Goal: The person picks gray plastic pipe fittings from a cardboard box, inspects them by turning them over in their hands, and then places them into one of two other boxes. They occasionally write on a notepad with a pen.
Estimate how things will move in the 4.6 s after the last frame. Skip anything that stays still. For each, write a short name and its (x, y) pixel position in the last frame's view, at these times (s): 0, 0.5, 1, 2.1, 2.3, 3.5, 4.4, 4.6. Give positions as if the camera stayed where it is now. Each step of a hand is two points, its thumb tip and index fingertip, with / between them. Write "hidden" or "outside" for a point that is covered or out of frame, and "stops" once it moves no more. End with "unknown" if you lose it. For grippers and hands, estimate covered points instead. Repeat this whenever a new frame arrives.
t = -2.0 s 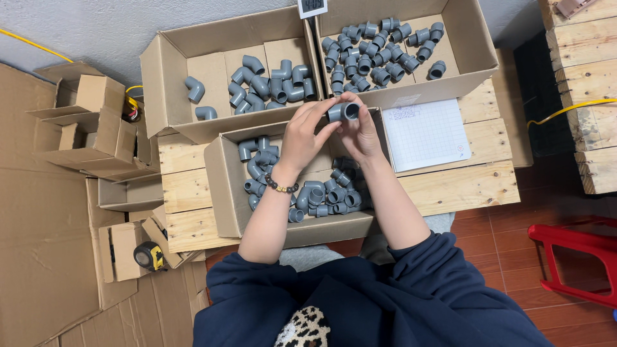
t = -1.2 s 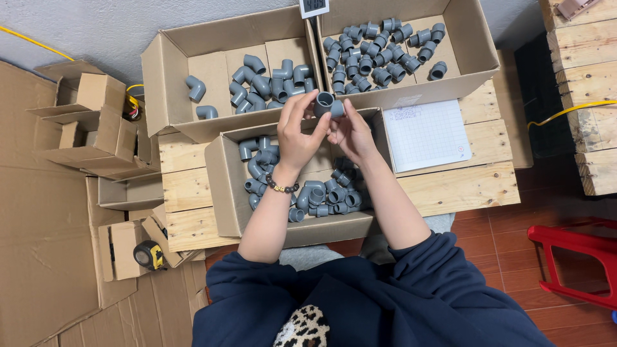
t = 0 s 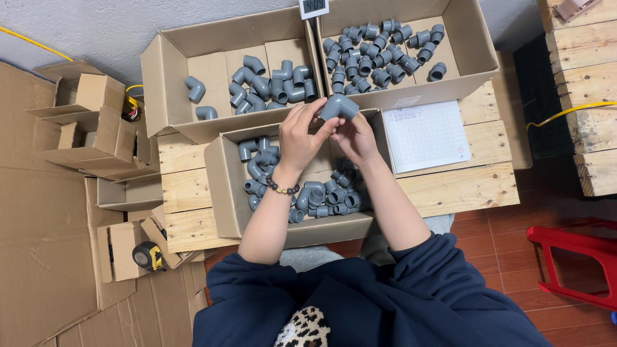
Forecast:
right hand: (347, 108)/(341, 121) (356, 106)/(350, 109) (352, 108)/(347, 106) (354, 99)/(333, 94) (354, 101)/(335, 108) (364, 99)/(338, 104) (356, 99)/(335, 97) (358, 101)/(339, 93)

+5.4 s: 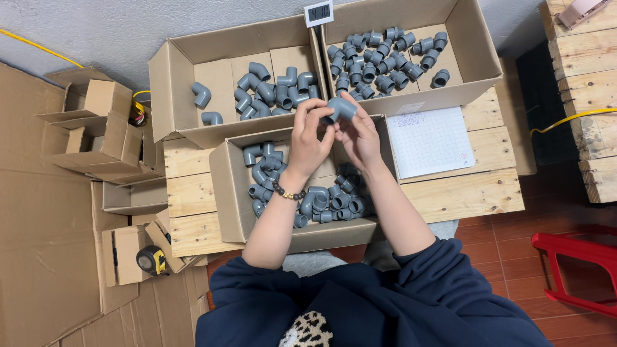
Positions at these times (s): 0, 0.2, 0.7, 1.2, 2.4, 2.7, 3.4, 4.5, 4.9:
gray plastic elbow fitting: (341, 108) (342, 110) (333, 115) (337, 114) (339, 109) (344, 113) (350, 119) (342, 117) (343, 120)
left hand: (330, 121)/(331, 110) (336, 120)/(330, 118) (327, 122)/(325, 103) (337, 121)/(327, 103) (335, 117)/(325, 104) (334, 120)/(332, 105) (339, 129)/(342, 105) (333, 126)/(338, 103) (340, 129)/(342, 109)
right hand: (351, 111)/(343, 93) (348, 112)/(346, 91) (340, 127)/(342, 104) (357, 109)/(346, 95) (363, 105)/(347, 110) (366, 108)/(349, 102) (366, 116)/(360, 97) (358, 118)/(356, 101) (354, 119)/(348, 99)

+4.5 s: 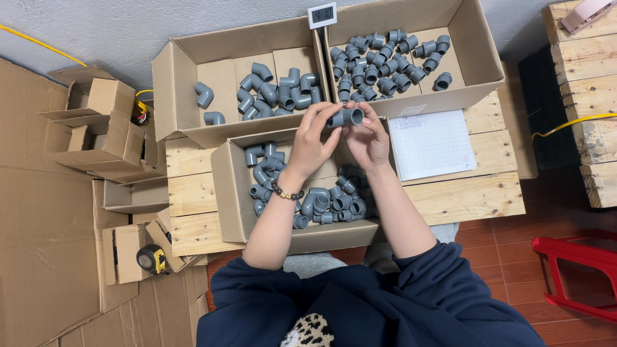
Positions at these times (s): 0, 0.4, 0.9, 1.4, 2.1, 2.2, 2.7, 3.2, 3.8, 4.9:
gray plastic elbow fitting: (345, 118) (346, 121) (345, 118) (343, 117) (346, 112) (345, 112) (343, 116) (343, 110) (339, 116) (242, 109)
left hand: (337, 127)/(342, 104) (343, 129)/(347, 110) (345, 129)/(331, 105) (342, 124)/(335, 106) (337, 124)/(334, 117) (337, 123)/(333, 113) (338, 125)/(339, 110) (336, 120)/(333, 102) (338, 121)/(326, 110) (249, 111)/(237, 101)
right hand: (361, 120)/(360, 102) (357, 120)/(351, 100) (360, 114)/(349, 104) (364, 108)/(350, 100) (362, 112)/(356, 98) (362, 113)/(354, 100) (359, 110)/(348, 98) (354, 118)/(353, 101) (358, 111)/(351, 119) (354, 106)/(333, 125)

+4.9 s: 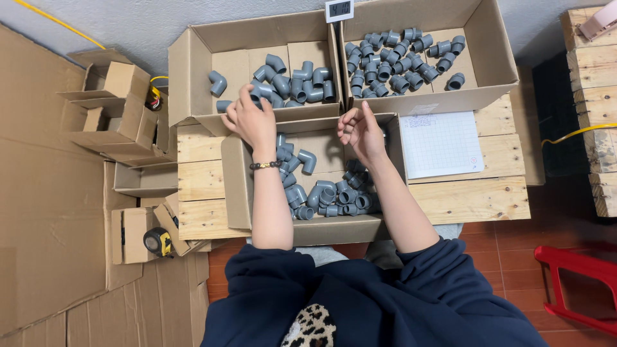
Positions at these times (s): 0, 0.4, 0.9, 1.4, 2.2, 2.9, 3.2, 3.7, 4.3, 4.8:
gray plastic elbow fitting: (255, 99) (238, 98) (233, 76) stops
blue pen: hidden hidden hidden (412, 204) (473, 143) (474, 133) (472, 133) (466, 134) (417, 154) hidden
left hand: (262, 102)/(251, 91) (262, 103)/(257, 98) (263, 102)/(260, 100) (264, 103)/(262, 101) (264, 102)/(263, 101) (264, 102)/(264, 102) (264, 101)/(264, 102) (264, 101)/(264, 103) (266, 100)/(266, 101) (272, 101)/(269, 99)
right hand: (366, 101)/(344, 120) (370, 115)/(361, 120) (402, 163)/(402, 153) (412, 219)/(416, 184) (482, 128)/(469, 115) (443, 117)/(444, 124) (441, 119)/(442, 126) (444, 119)/(445, 128) (421, 141)/(411, 134) (369, 157)/(363, 152)

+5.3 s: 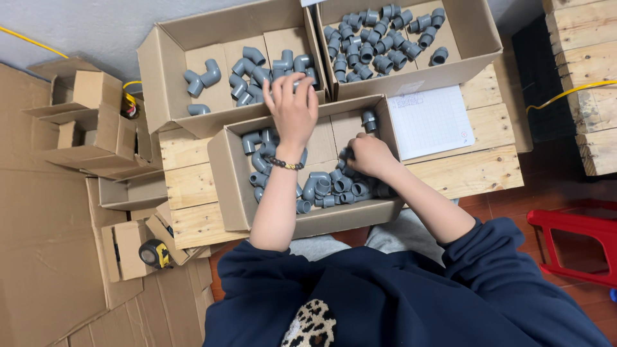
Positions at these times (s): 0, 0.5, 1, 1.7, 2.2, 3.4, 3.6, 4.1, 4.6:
gray straight threaded pipe adapter: (349, 153) (332, 96) (348, 94) (339, 93) (339, 90) (342, 99) (348, 102) (342, 103) (338, 93)
left hand: (310, 87)/(312, 81) (286, 88)/(287, 77) (345, 108)/(340, 90) (333, 100)/(329, 80) (333, 98)/(329, 79) (345, 109)/(328, 96) (345, 110)/(336, 95) (348, 110)/(343, 91) (332, 99)/(327, 86)
right hand: (350, 162)/(352, 149) (343, 100)/(322, 85) (350, 109)/(344, 87) (353, 99)/(349, 73) (355, 90)/(337, 78) (361, 91)/(333, 93) (367, 90)/(330, 92) (353, 100)/(322, 86) (352, 88)/(347, 79)

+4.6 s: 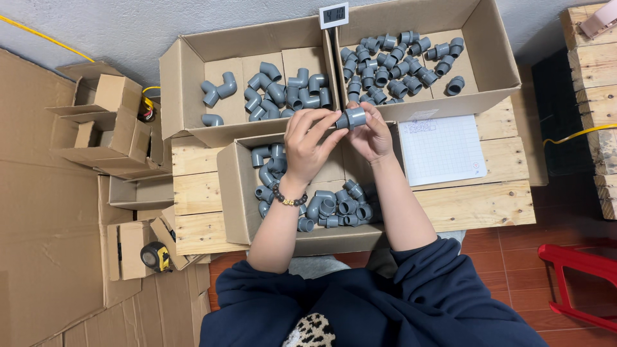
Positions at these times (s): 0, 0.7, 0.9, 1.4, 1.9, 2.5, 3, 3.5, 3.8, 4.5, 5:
gray straight threaded pipe adapter: (351, 119) (349, 127) (352, 128) (359, 138) (354, 123) (352, 125) (356, 121) (350, 125) (342, 122) (349, 117) (351, 124)
left hand: (344, 126)/(340, 114) (344, 131)/(332, 129) (349, 133)/(337, 128) (354, 139)/(351, 127) (345, 130)/(344, 117) (349, 134)/(335, 127) (350, 130)/(345, 115) (349, 132)/(352, 118) (347, 130)/(339, 115) (343, 127)/(334, 109) (350, 137)/(334, 122)
right hand: (365, 113)/(361, 103) (363, 127)/(357, 128) (367, 126)/(359, 126) (371, 127)/(365, 122) (369, 114)/(358, 111) (367, 121)/(359, 126) (374, 109)/(340, 116) (358, 118)/(331, 109) (361, 116)/(334, 108) (364, 118)/(357, 105) (368, 122)/(350, 112)

